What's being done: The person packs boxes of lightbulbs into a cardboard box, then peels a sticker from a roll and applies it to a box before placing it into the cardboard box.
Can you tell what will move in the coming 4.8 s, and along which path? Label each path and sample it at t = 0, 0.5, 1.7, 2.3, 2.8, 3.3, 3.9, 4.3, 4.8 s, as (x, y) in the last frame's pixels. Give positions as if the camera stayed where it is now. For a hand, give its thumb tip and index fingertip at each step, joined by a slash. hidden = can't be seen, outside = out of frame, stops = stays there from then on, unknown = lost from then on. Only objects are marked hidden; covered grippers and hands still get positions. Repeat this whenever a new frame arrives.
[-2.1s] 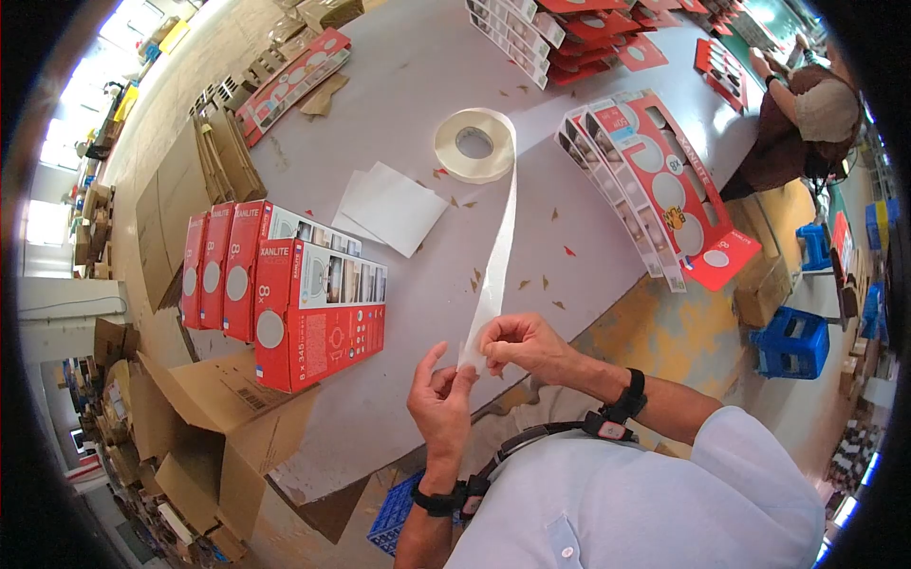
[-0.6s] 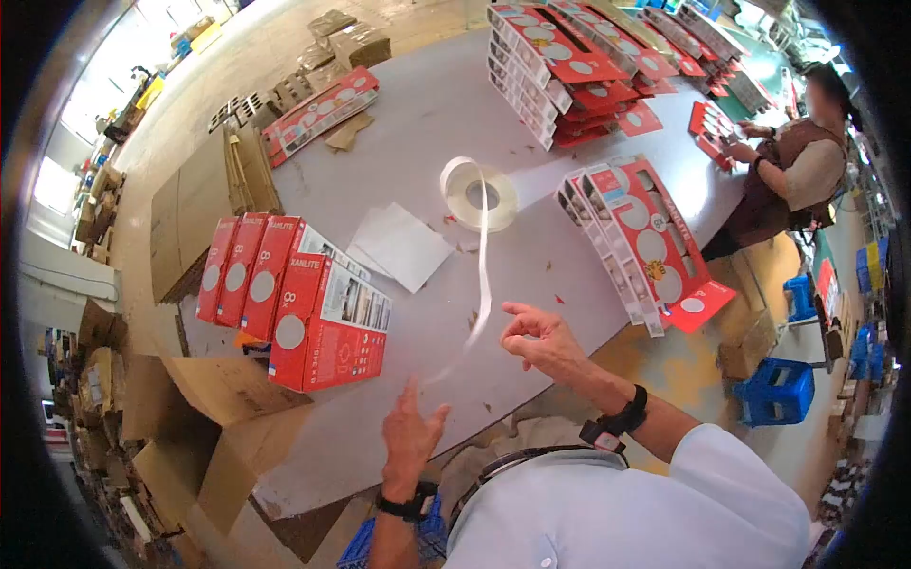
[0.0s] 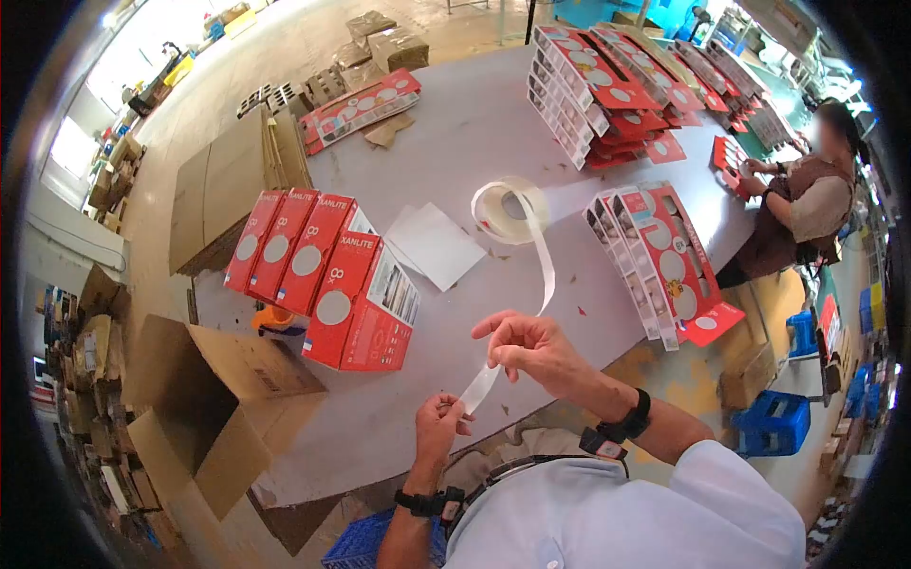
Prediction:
red lightbulb box: (362, 304) (362, 304) (362, 304) (366, 300) (400, 341) (404, 342) (402, 337) (405, 341) (408, 346)
clear round sticker: hidden hidden (426, 413) (420, 366) (407, 387) (407, 385) (404, 381) hidden hidden
left hand: (460, 402)/(462, 402) (461, 410)/(456, 400) (419, 412)/(419, 411) (362, 355)/(322, 331) (397, 408)/(379, 389) (401, 402)/(388, 392) (397, 402)/(395, 378) (399, 404)/(399, 379) (401, 406)/(393, 405)
right hand: (496, 356)/(494, 362) (492, 372)/(490, 370) (432, 414)/(431, 412) (426, 350)/(428, 353) (421, 376)/(418, 374) (417, 374)/(416, 374) (412, 373)/(412, 372) (414, 371)/(420, 375) (442, 355)/(456, 313)

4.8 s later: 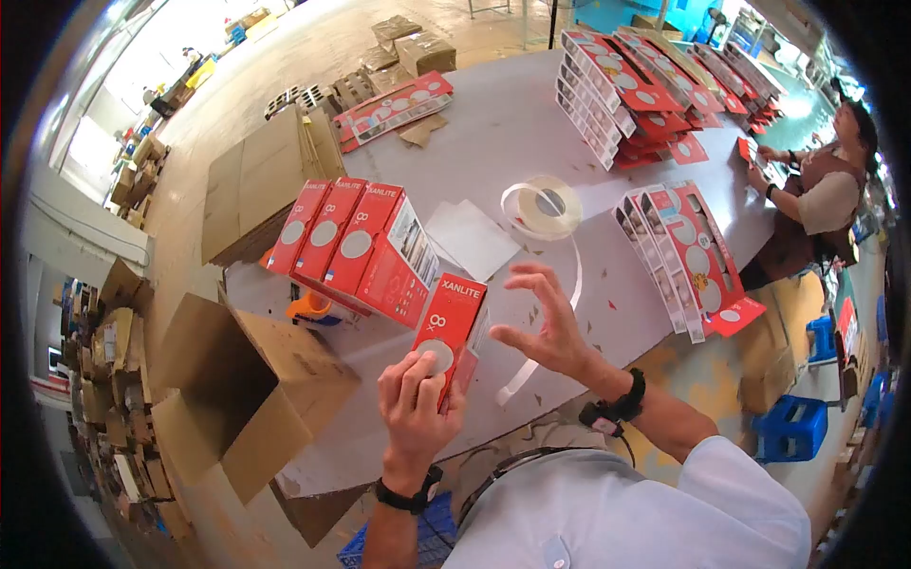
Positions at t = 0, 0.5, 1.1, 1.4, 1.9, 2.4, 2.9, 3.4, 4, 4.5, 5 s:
red lightbulb box: (451, 330) (456, 342) (473, 317) (284, 247) (236, 340) (189, 364) (227, 430) (271, 379) (257, 393) (234, 395) (238, 406)
open cardboard box: (251, 391) (251, 391) (230, 388) (260, 404) (278, 427) (262, 451) (261, 471) (241, 467) (243, 462) (228, 448) hidden
left hand: (449, 383)/(442, 380) (456, 383)/(443, 389) (289, 453)/(300, 450) (270, 493)/(268, 487) (246, 514)/(248, 500) (242, 524)/(244, 511) (241, 524)/(243, 517) (240, 523)/(240, 513) (235, 520)/(234, 510) (228, 521)/(223, 507) unknown
right hand: (491, 332)/(505, 292) (474, 369)/(422, 329) (535, 321)/(513, 233) (357, 361)/(366, 228) (170, 431)/(112, 335) (142, 472)/(76, 416) (144, 490)/(99, 456) (222, 396)/(197, 389) (211, 422)/(203, 407) (292, 339)/(290, 323) unknown

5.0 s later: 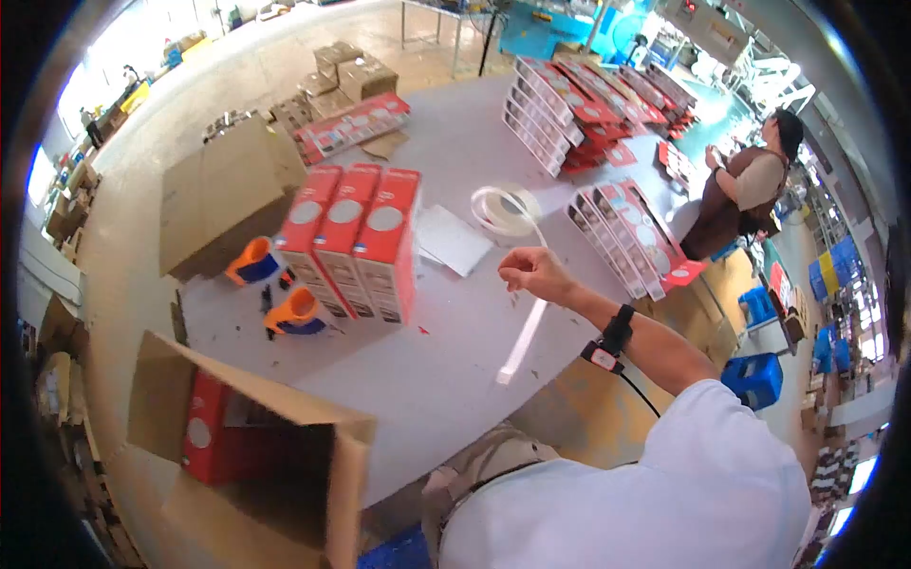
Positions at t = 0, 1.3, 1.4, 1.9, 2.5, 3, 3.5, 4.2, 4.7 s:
sticker roll with trailing white strip: (508, 212) (521, 203) (526, 201) (533, 201) stops

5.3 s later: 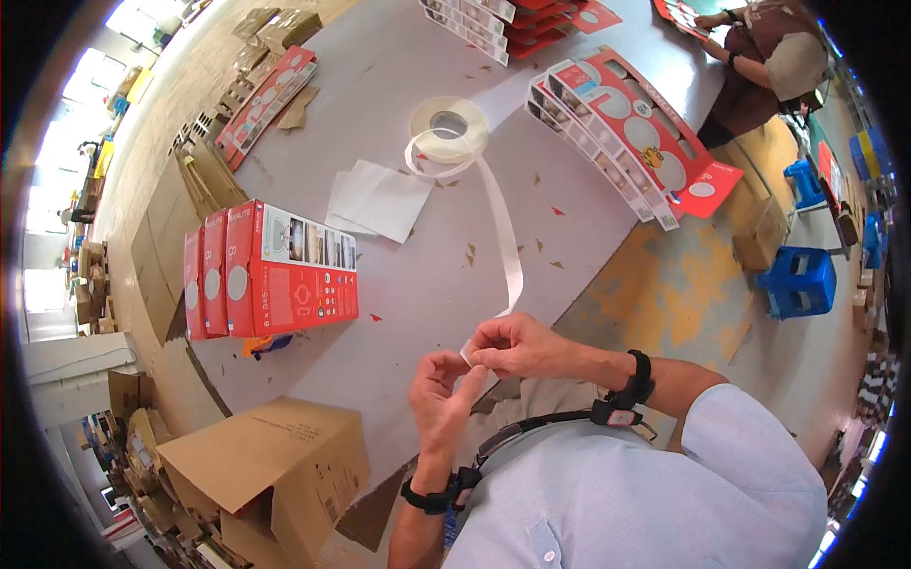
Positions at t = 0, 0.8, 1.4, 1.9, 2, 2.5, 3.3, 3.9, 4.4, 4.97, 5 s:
left hand: (476, 368)/(462, 359) (436, 375)/(431, 371) (436, 389)/(428, 371) (454, 392)/(449, 363) (457, 388)/(454, 365) (447, 389)/(454, 381) (456, 381)/(449, 367) (456, 376)/(444, 358) (455, 375)/(448, 365) (454, 378)/(428, 357) (453, 378)/(427, 357)
right hand: (474, 359)/(476, 364) (470, 340)/(470, 346) (428, 321)/(430, 313) (429, 325)/(431, 316) (428, 325)/(431, 316) (425, 321)/(427, 320) (427, 317)/(428, 317) (425, 322)/(429, 315) (423, 325)/(425, 317) stops

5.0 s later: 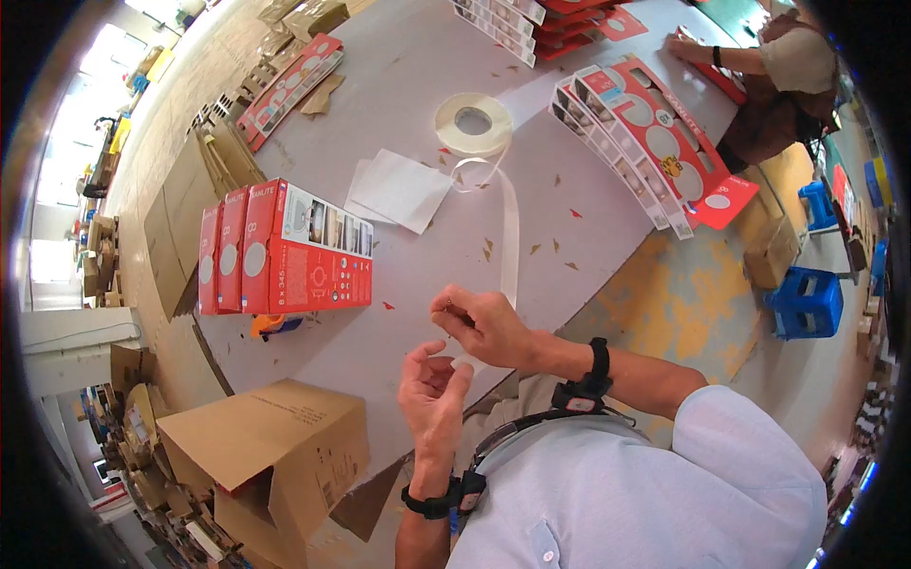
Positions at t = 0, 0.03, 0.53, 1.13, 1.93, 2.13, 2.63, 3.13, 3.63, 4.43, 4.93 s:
red lightbulb box: (305, 252) (305, 252) (305, 252) (305, 252) (305, 252) (305, 252) (305, 252) (305, 252) (305, 252) (352, 281) (383, 325)
clear round sticker: hidden hidden hidden hidden (439, 334) (415, 349) (422, 376) (392, 363) (400, 354) (414, 338) (355, 379)
left hand: (466, 368)/(443, 345) (466, 368)/(442, 345) (457, 364)/(444, 351) (454, 364)/(460, 378) (396, 354)/(408, 359) (378, 358)/(415, 367) (406, 369)/(415, 374) (377, 372)/(381, 372) (342, 359)/(323, 350) (318, 352)/(282, 329) (347, 391)/(323, 386)
right hand: (439, 317)/(441, 310) (439, 317)/(441, 310) (437, 312)/(441, 306) (434, 313)/(436, 305) (440, 310)/(442, 304) (435, 343)/(428, 337) (446, 372)/(427, 373) (403, 357)/(397, 355) (385, 333)/(389, 328) (416, 337)/(418, 333) (361, 372)/(360, 372)

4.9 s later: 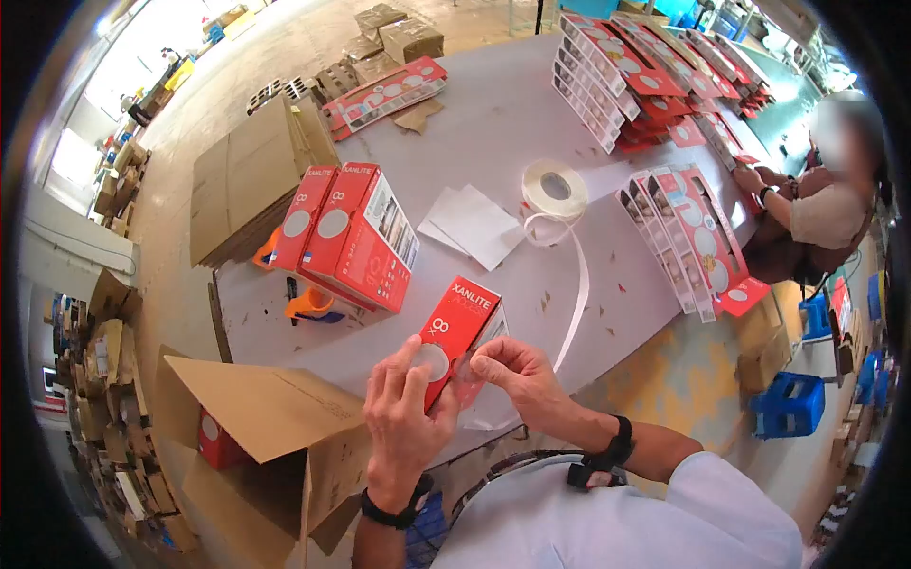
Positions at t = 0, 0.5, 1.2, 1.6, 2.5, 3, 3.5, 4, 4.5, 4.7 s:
red lightbulb box: (453, 339) (458, 334) (464, 337) (465, 337) (480, 340) (496, 364) (424, 135) (215, 328) (207, 434) (243, 425)
left hand: (445, 382)/(431, 370) (455, 382)/(441, 376) (466, 386)/(466, 368) (464, 389)/(468, 371) (487, 392)/(469, 364) (505, 428)/(479, 407) (367, 536)/(354, 532) (267, 568)/(232, 550) (262, 553)/(230, 541) (263, 558)/(231, 538)
right hand: (479, 364)/(471, 365) (480, 365)/(472, 367) (487, 367)/(481, 370) (486, 370)/(482, 374) (531, 343)/(536, 302) (516, 386)/(478, 365) (672, 168)/(679, 117) (175, 479)/(98, 373) (169, 546)/(111, 508) (202, 488)/(166, 471)

